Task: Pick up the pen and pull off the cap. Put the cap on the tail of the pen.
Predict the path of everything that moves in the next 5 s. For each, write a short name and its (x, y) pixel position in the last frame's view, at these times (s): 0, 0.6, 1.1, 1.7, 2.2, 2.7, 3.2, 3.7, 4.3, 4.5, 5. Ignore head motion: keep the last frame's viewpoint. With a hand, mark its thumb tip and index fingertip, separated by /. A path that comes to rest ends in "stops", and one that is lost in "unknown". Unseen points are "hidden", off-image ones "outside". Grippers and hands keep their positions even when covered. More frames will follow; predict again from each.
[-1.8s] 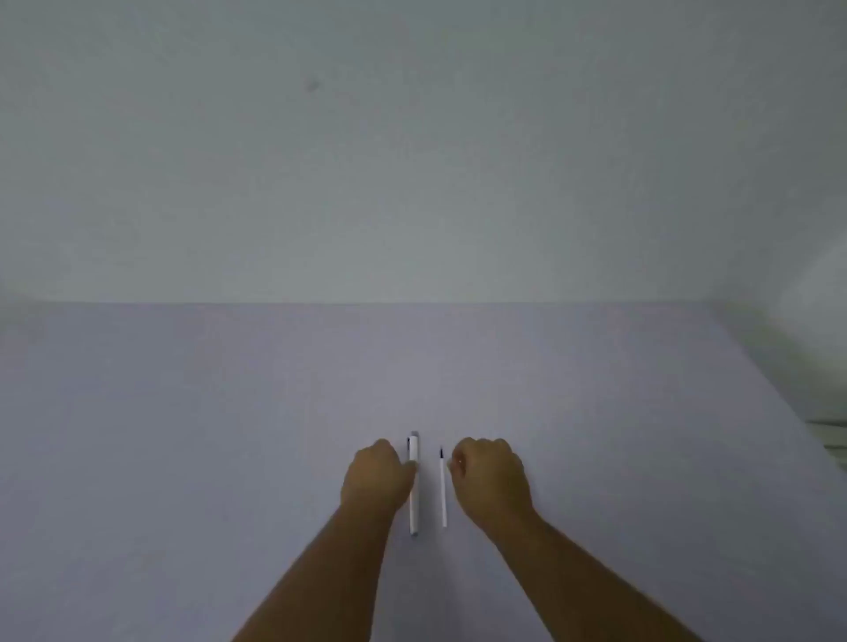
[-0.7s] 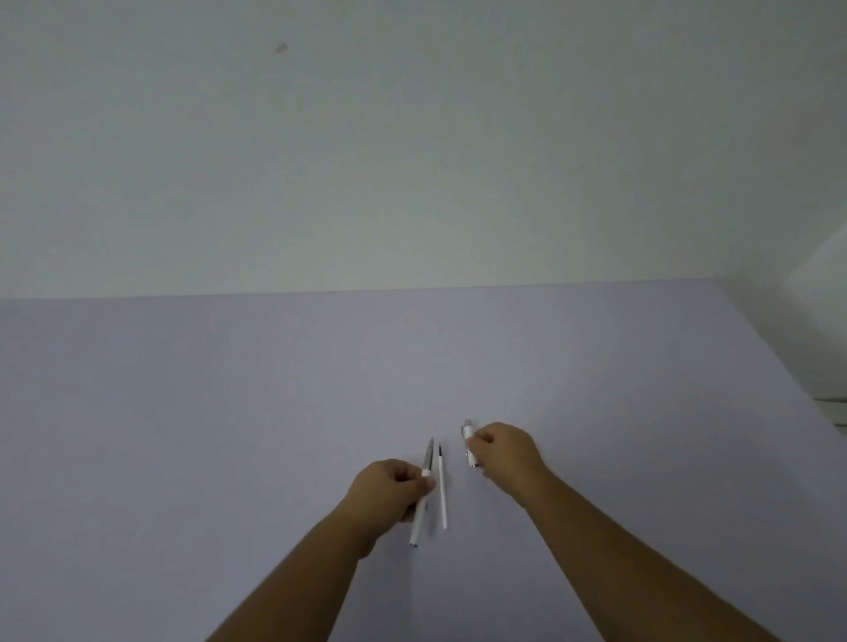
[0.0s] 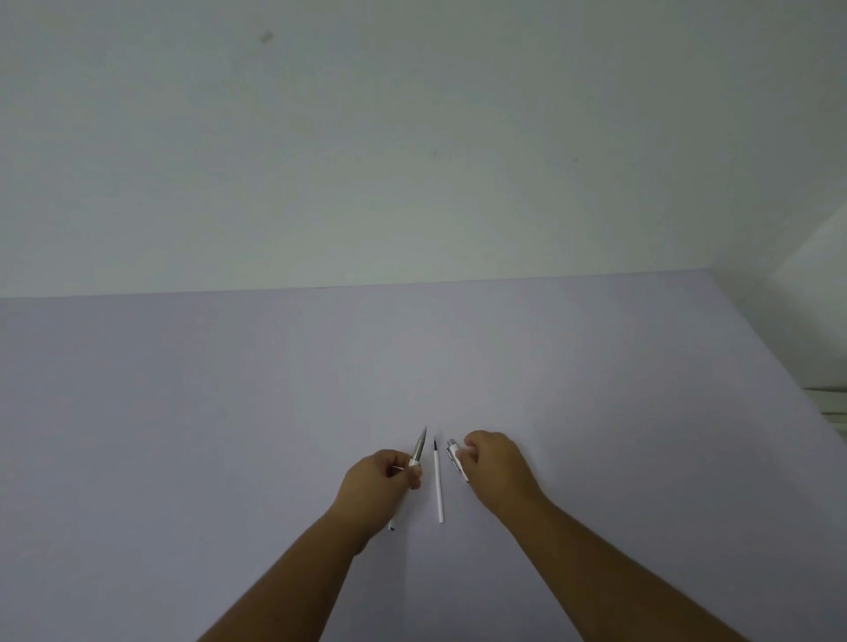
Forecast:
white pen barrel: (402, 496) (413, 469) (427, 466) (427, 463) (425, 467) (422, 467) (424, 461) (414, 459) (411, 473) (414, 471) (423, 472)
silver pen grip section: (420, 445) (433, 440) (445, 445) (445, 444) (443, 445) (442, 443) (445, 435) (483, 391) (482, 463) (479, 466) (480, 470)
clear refill with dark ink: hidden hidden hidden hidden hidden hidden hidden (432, 468) (425, 463) (427, 464) (499, 428)
left hand: (415, 461)/(420, 474) (418, 454)/(437, 477) (430, 453)/(442, 472) (429, 451)/(439, 470) (428, 454)/(439, 472) (427, 452)/(438, 472) (429, 449)/(439, 469) (416, 450)/(429, 444) (413, 464)/(424, 457) (413, 463)/(426, 457) (426, 463)/(436, 459)
right hand: (459, 441)/(475, 465) (432, 433)/(422, 438) (431, 434)/(435, 449) (437, 432)/(437, 436) (434, 430)/(433, 436) (440, 442)/(432, 422) (438, 431)/(436, 426) (477, 390)/(482, 382) (487, 466)/(492, 477) (488, 455)/(477, 455) (486, 416)/(481, 424)

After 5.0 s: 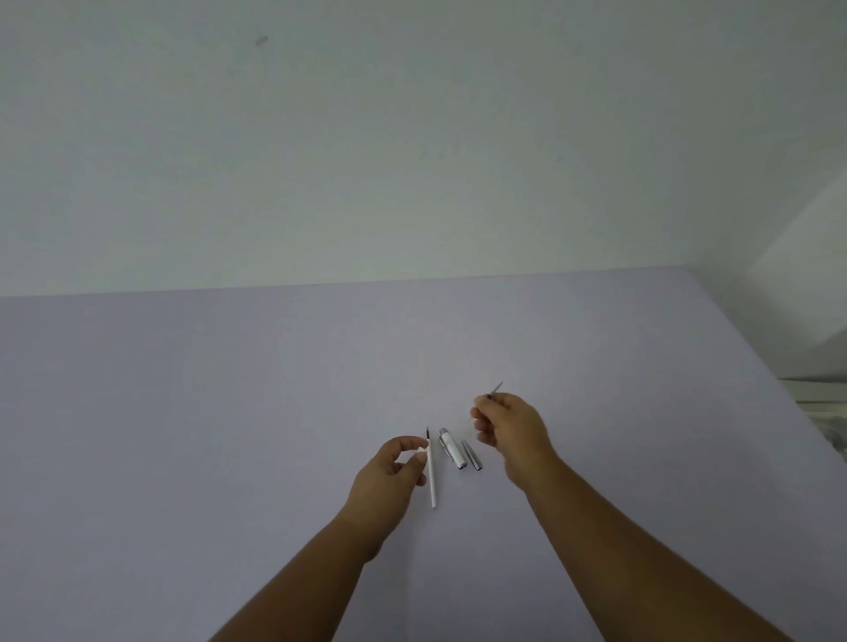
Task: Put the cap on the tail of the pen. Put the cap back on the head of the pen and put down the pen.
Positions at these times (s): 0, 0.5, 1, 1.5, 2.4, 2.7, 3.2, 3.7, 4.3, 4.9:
white pen barrel: (417, 455) (407, 458) (404, 455) (397, 458) (401, 464) (410, 459) (404, 453) (403, 460) (411, 461) (418, 459)
silver pen grip section: (471, 455) (471, 455) (471, 455) (471, 455) (471, 455) (471, 455) (471, 455) (475, 439) (450, 401) (446, 409)
clear refill with dark ink: (487, 401) (494, 464) (494, 464) (494, 470) (494, 470) (494, 470) (494, 470) hidden hidden hidden
white refill with black tip: (431, 469) (431, 469) (431, 469) (430, 468) (434, 424) (424, 439) (410, 439) (411, 446) (421, 445) (428, 446)
left hand: (419, 447)/(429, 443) (407, 458)/(418, 456) (403, 453)/(413, 452) (400, 456)/(400, 448) (405, 464)/(409, 458) (413, 459)/(416, 450) (414, 453)/(414, 443) (414, 457)/(419, 437) (420, 454)/(427, 434) (427, 453)/(432, 434)
right hand: (477, 403)/(472, 410) (487, 446)/(494, 447) (491, 442)/(496, 446) (426, 455)/(434, 455) (437, 422)/(431, 432) (429, 425)/(427, 437) (477, 414)/(469, 417) (480, 437)/(486, 445) (452, 405)/(448, 399) (448, 409)/(445, 404)

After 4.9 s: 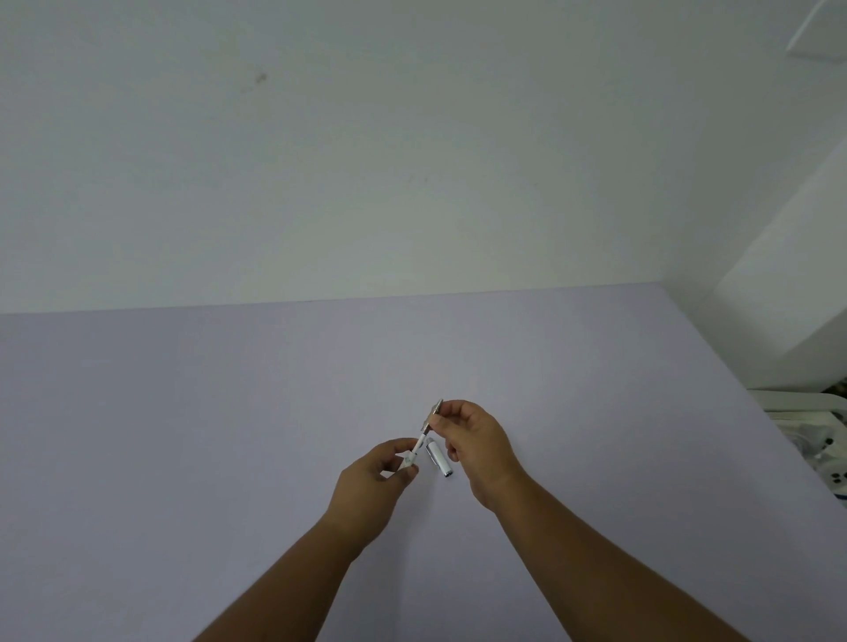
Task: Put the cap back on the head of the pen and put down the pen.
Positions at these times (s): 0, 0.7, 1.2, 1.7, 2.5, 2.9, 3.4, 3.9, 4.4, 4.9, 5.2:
white pen barrel: (405, 465) (413, 459) (416, 461) (410, 457) (417, 459) (421, 460) (421, 461) (411, 464) (388, 494) (400, 495) (404, 496)
white pen cap with clip: (439, 458) (439, 458) (439, 458) (439, 458) (439, 458) (439, 458) (439, 458) (439, 458) (436, 452) (426, 404) (419, 428)
silver pen grip section: (431, 416) (431, 433) (434, 437) (429, 433) (436, 434) (441, 438) (440, 439) (424, 436) (390, 439) (412, 442) hidden
left hand: (413, 459)/(419, 441) (418, 459)/(418, 457) (420, 461)/(420, 458) (416, 458)/(415, 455) (422, 461)/(422, 457) (427, 462)/(428, 459) (427, 463)/(427, 461) (419, 467)/(413, 450) (398, 472)/(405, 462) (414, 474)/(419, 466) (418, 473)/(423, 470)
right hand: (434, 416)/(431, 411) (413, 418)/(428, 446) (411, 423)/(435, 450) (414, 426)/(421, 440) (421, 426)/(422, 438) (423, 425)/(440, 447) (423, 430)/(424, 437) (428, 414)/(426, 424) (434, 441)/(441, 440) (421, 400)/(418, 403) (411, 425)/(411, 428)

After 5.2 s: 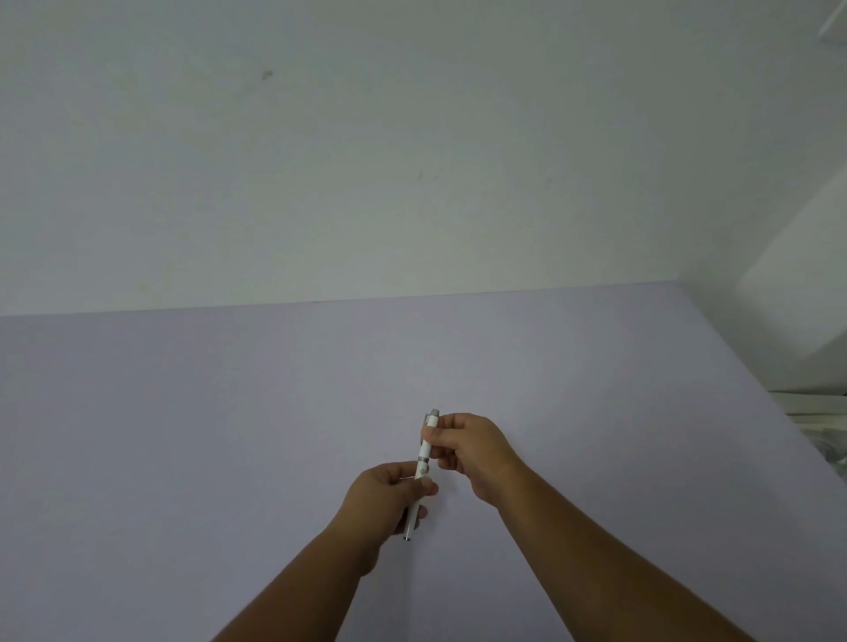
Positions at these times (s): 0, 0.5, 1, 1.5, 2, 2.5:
white pen barrel: (414, 506) (424, 506) (432, 506) stops
white pen cap with clip: (429, 434) (433, 441) (429, 452) stops
clear refill with dark ink: hidden hidden (487, 482) (460, 490) stops
right hand: (421, 432)/(421, 435) (439, 428)/(439, 440) (496, 484)/(489, 481) (466, 484)/(462, 485) (459, 485)/(461, 484) (459, 486)/(464, 486)

